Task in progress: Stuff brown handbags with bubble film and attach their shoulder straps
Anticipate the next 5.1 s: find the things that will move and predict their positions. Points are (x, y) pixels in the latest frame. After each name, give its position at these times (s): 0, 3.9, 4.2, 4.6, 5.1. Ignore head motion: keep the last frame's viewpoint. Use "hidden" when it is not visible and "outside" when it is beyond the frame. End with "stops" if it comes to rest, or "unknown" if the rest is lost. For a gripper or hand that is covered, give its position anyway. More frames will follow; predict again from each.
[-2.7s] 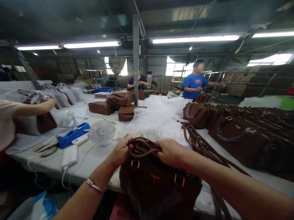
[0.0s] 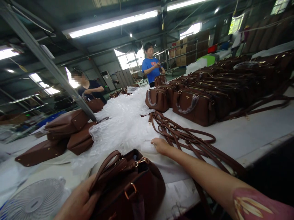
brown leather handbag: (129, 189) hidden outside outside outside
brown shoulder strap: (107, 166) hidden outside (70, 209) outside

